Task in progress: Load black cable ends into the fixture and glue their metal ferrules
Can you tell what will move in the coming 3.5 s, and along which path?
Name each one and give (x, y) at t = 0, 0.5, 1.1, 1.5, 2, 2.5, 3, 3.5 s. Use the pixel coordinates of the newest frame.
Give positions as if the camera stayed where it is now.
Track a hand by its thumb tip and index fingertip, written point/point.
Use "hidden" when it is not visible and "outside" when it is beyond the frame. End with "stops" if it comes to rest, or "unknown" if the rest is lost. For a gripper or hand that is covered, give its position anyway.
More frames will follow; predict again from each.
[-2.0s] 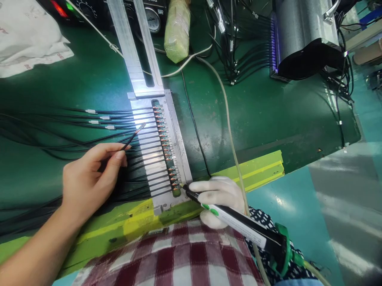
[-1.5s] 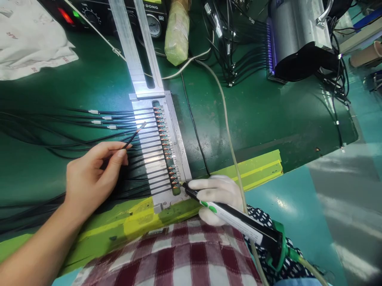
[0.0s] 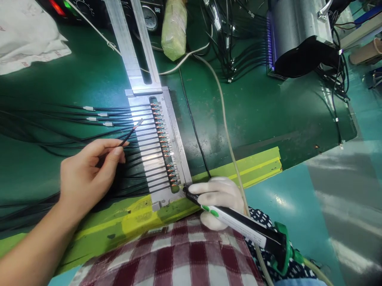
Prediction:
glue dispenser syringe pen: (240, 222) (241, 222) (240, 220) (240, 220) (238, 219) (241, 221) (240, 220) (264, 181)
left hand: (121, 150)/(125, 144) (122, 149)/(125, 143) (121, 150)/(124, 143) (121, 150)/(124, 143) (121, 149)/(124, 143) (121, 149)/(125, 143) (124, 151)/(125, 146) (135, 162)/(140, 157)
right hand: (201, 214)/(199, 205) (202, 212)/(201, 205) (203, 211)/(200, 203) (203, 212)/(200, 203) (202, 210)/(200, 201) (201, 215)/(199, 205) (207, 214)/(203, 206) (254, 176)/(240, 171)

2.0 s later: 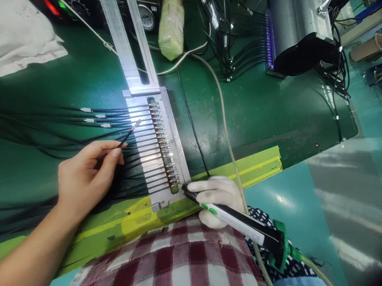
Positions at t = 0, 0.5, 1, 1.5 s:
glue dispenser syringe pen: (238, 220) (240, 222) (240, 221) (264, 182)
left hand: (119, 151)/(123, 144) (120, 151)/(123, 145) (122, 153)/(124, 147) (133, 163)/(139, 158)
right hand: (201, 211)/(199, 203) (201, 216)/(199, 206) (206, 215)/(202, 207) (253, 176)/(239, 171)

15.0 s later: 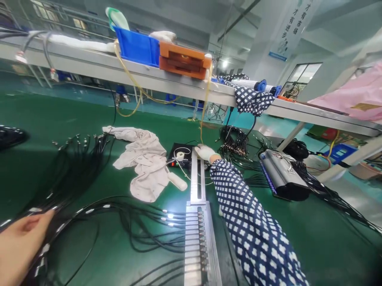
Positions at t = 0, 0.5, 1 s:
slotted metal fixture lid: (198, 175) (207, 280) (204, 272)
right hand: (194, 148)/(196, 145) outside outside

